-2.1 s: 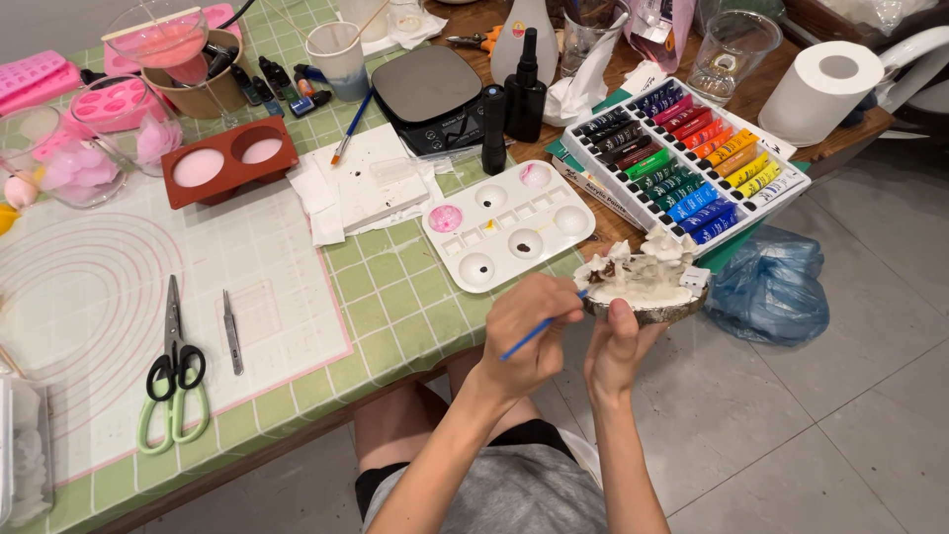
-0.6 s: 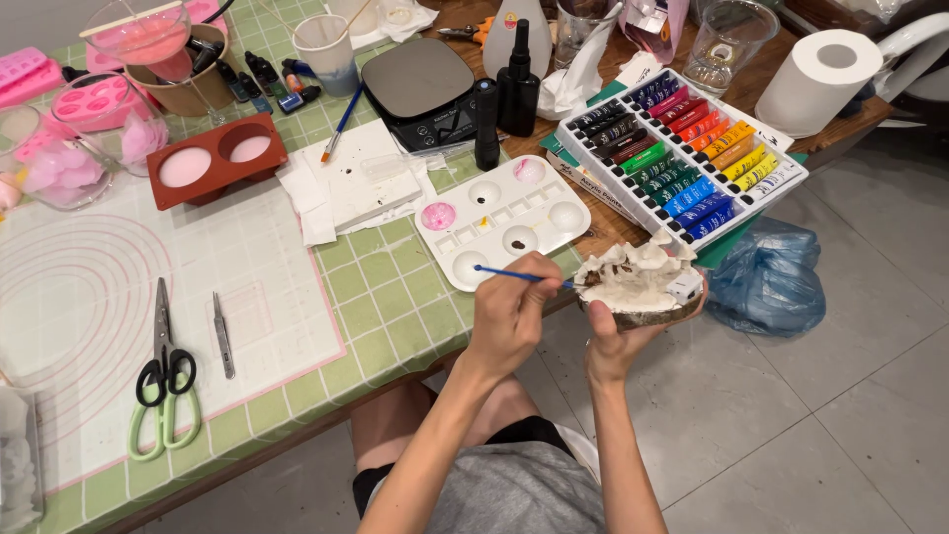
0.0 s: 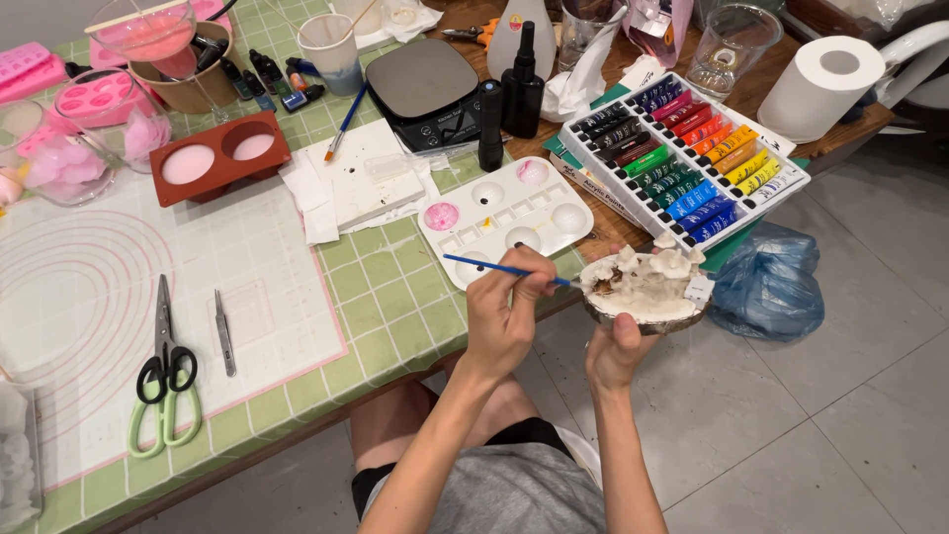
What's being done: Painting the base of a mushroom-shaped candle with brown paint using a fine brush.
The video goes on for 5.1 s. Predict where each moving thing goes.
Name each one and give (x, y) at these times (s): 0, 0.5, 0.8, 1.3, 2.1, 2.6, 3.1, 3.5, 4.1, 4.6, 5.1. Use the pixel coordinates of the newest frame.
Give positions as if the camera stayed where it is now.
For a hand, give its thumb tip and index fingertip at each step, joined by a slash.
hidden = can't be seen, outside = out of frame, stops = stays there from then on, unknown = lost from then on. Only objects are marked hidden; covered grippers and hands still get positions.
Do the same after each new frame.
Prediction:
white mushroom candle on a wood slice: (645, 289) (629, 276) (650, 268) (666, 276) (601, 275) (594, 270) stops
fine blue paintbrush: (516, 271) (516, 287) (459, 240) (492, 233) (597, 351) (597, 331) (591, 333) stops
left hand: (546, 268)/(551, 279) (546, 282)/(554, 290) (480, 231)/(488, 236) (499, 229)/(500, 234) (626, 329)/(626, 326) (617, 308)/(617, 308) (614, 307)/(614, 310) stops
right hand: (620, 314)/(667, 252) (686, 297)/(640, 235) (739, 282)/(656, 218) (750, 286)/(649, 238) (677, 264)/(587, 235) (669, 267)/(591, 236) (666, 270)/(599, 244) stops

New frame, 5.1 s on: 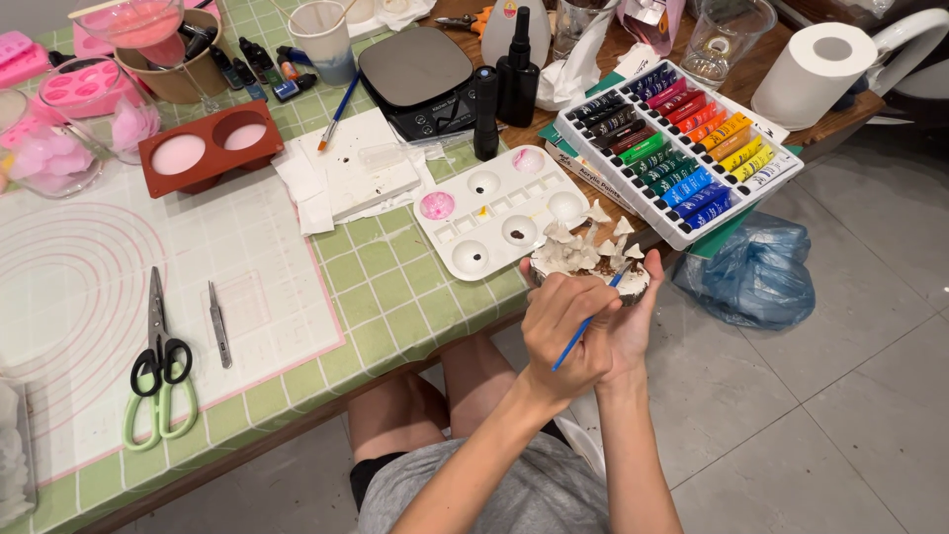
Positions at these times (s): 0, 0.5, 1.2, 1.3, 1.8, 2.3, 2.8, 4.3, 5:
white mushroom candle on a wood slice: (590, 260) (595, 262) (602, 264) (603, 264) (612, 265) (617, 260) (639, 269) (644, 278) (644, 274)
fine blue paintbrush: (589, 319) (573, 300) (566, 296) (571, 299) (542, 297) (523, 298) (495, 300) (561, 361) (551, 348)
left hand: (610, 294)/(610, 294) (605, 284)/(601, 290) (602, 287)/(598, 293) (602, 286)/(596, 291) (576, 282)/(574, 294) (560, 282)/(558, 294) (530, 284)/(533, 294) (585, 337)/(577, 329) (575, 332)/(575, 320)
right hand: (661, 258)/(600, 234) (667, 260)/(605, 228) (670, 264)/(605, 232) (669, 266)/(609, 234) (659, 278)/(612, 235) (638, 287)/(603, 227) (671, 294)/(654, 230) (601, 313)/(704, 265) (604, 308)/(706, 263)

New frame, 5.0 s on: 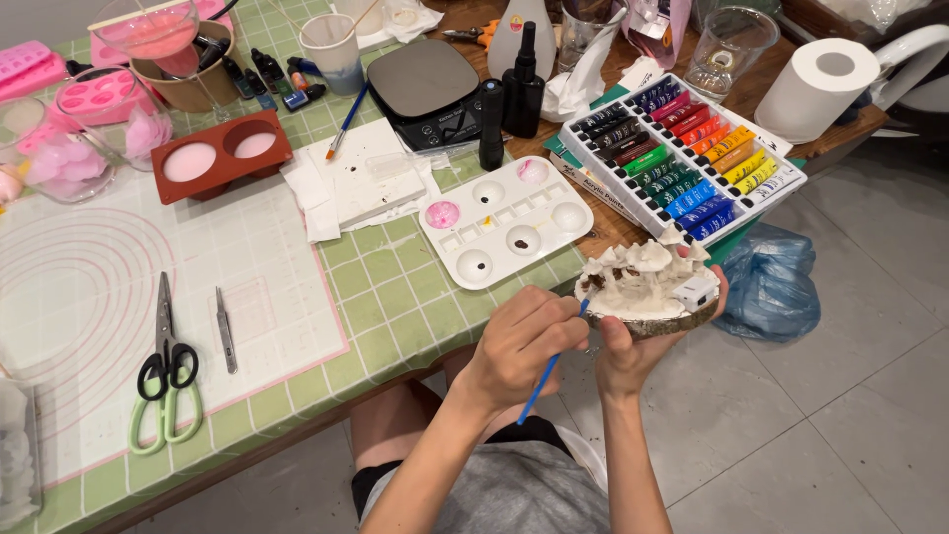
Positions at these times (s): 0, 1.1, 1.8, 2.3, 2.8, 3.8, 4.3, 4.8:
white mushroom candle on a wood slice: (648, 285) (650, 290) (638, 294) (647, 322) (629, 320) (635, 312) (645, 308) (649, 308)
fine blue paintbrush: (555, 357) (551, 316) (517, 295) (495, 304) (484, 272) (494, 284) (499, 299) (501, 299)
left hand: (578, 342)/(578, 329) (559, 325)/(580, 314) (546, 284)/(547, 293) (530, 296)/(533, 305) (503, 272)/(516, 277) (517, 278)/(527, 279) (519, 293)/(531, 290) (507, 292)/(524, 288)
right hand: (607, 318)/(709, 275) (623, 336)/(695, 261) (604, 348)/(679, 247) (556, 350)/(709, 281) (535, 336)/(694, 297) (546, 322)/(706, 296) (552, 318)/(671, 250) (559, 314)/(716, 298)

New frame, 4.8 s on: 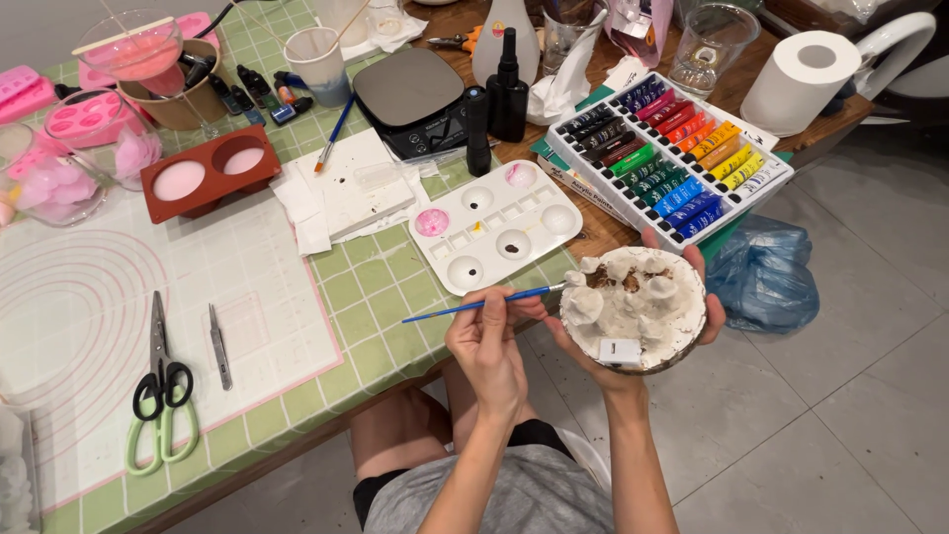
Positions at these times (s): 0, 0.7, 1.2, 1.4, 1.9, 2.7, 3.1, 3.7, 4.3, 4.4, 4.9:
white mushroom candle on a wood slice: (633, 307) (624, 309) (625, 309) (626, 309) (668, 286) (658, 269) (658, 280) (635, 286) stops
fine blue paintbrush: (488, 303) (485, 327) (487, 338) (487, 334) (434, 281) (482, 240) (470, 250) (563, 368) (594, 358) stops
left hand: (493, 295)/(511, 291) (497, 313)/(510, 306) (501, 322)/(509, 314) (499, 321)/(510, 313) (447, 269)/(458, 268) (489, 236)/(491, 237) (484, 245)/(485, 244) (593, 333)/(588, 325) (618, 331)/(608, 315) stops
right hand: (545, 316)/(698, 296) (540, 328)/(696, 296) (537, 326)/(692, 295) (540, 327)/(701, 294) (635, 310)/(664, 241) (679, 290)/(639, 244) (750, 298)/(663, 232) (711, 306)/(652, 240) (710, 309)/(648, 243) (710, 307)/(646, 241) (709, 307)/(638, 244)

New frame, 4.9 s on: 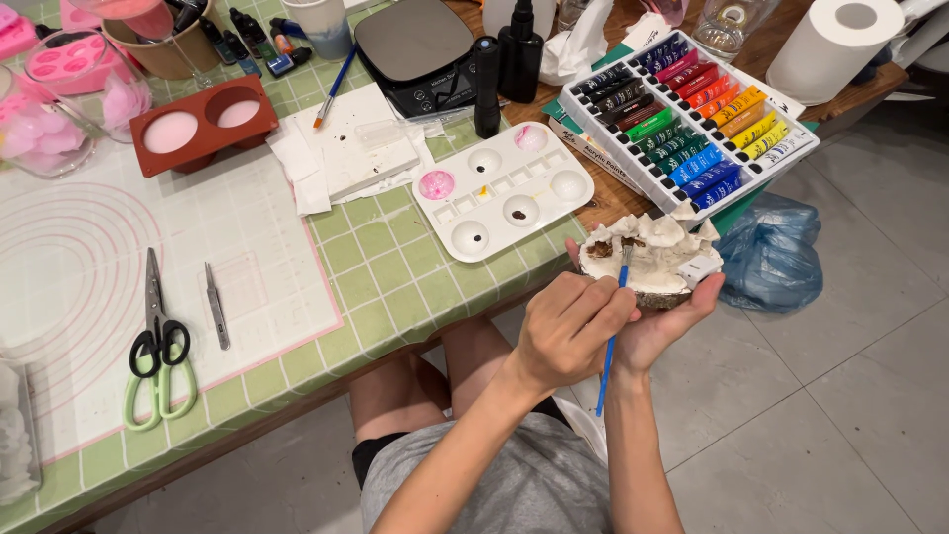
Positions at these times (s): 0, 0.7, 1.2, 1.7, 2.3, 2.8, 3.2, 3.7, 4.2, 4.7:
white mushroom candle on a wood slice: (651, 260) (652, 258) (653, 258) (652, 258) (651, 264) (648, 266) (641, 266) (637, 271) (637, 260) (616, 246)
fine blue paintbrush: (612, 334) (622, 326) (619, 332) (620, 326) (590, 311) (601, 316) (583, 318) (578, 330) (479, 323) (487, 213)
left hand: (635, 308)/(629, 291) (642, 306)/(636, 291) (640, 310)/(634, 296) (637, 305)/(633, 293) (612, 304)/(616, 295) (600, 303)/(616, 293) (591, 308)/(605, 298) (594, 311)/(600, 308) (507, 289)/(513, 299) (500, 213)/(500, 213)
right hand: (728, 286)/(656, 219) (725, 279)/(677, 220) (727, 279)/(678, 223) (725, 282)/(683, 229) (720, 289)/(668, 220) (713, 295)/(678, 223) (702, 296)/(677, 224) (683, 312)/(664, 227) (701, 291)/(645, 221) (675, 255)/(620, 209)

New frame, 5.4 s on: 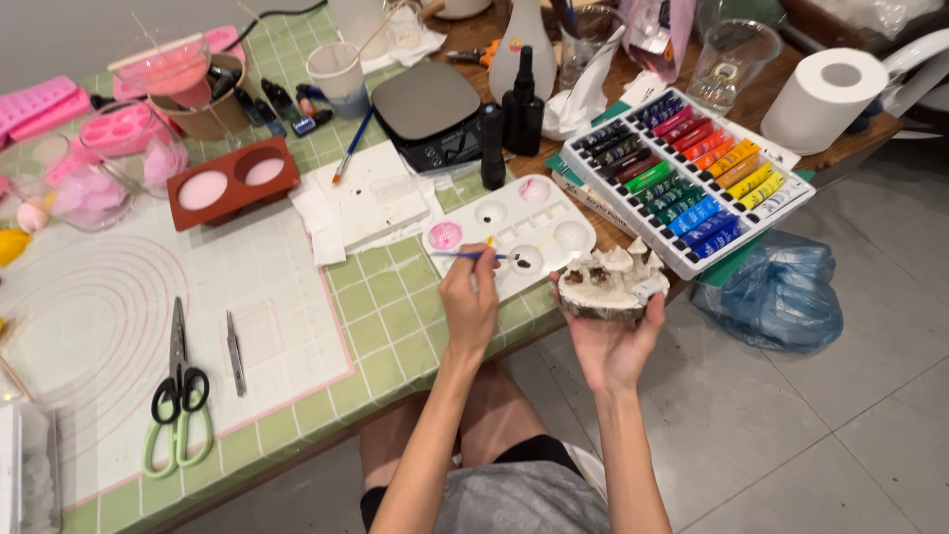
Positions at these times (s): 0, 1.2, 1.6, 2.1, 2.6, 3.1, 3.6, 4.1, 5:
white mushroom candle on a wood slice: (611, 282) (621, 292) (620, 289) (620, 286) (623, 285) (620, 287) (620, 289) (630, 295) (629, 299)
fine blue paintbrush: (477, 255) (533, 339) (522, 333) (517, 322) (532, 331) (572, 356) (546, 345) (504, 327) (549, 378)
left hand: (494, 254)/(495, 252) (564, 314)/(557, 310) (559, 307)/(556, 304) (549, 295)/(554, 291) (561, 300)/(561, 296) (589, 318)/(585, 312) (571, 310)/(569, 308) (542, 311)/(544, 314) (581, 347)/(574, 338)
right hand: (665, 295)/(616, 245) (681, 310)/(622, 255) (681, 307)/(621, 257) (680, 303)/(621, 253) (683, 302)/(618, 252) (683, 307)/(633, 260) (683, 308)/(621, 257) (685, 320)/(625, 257) (638, 326)/(610, 276)

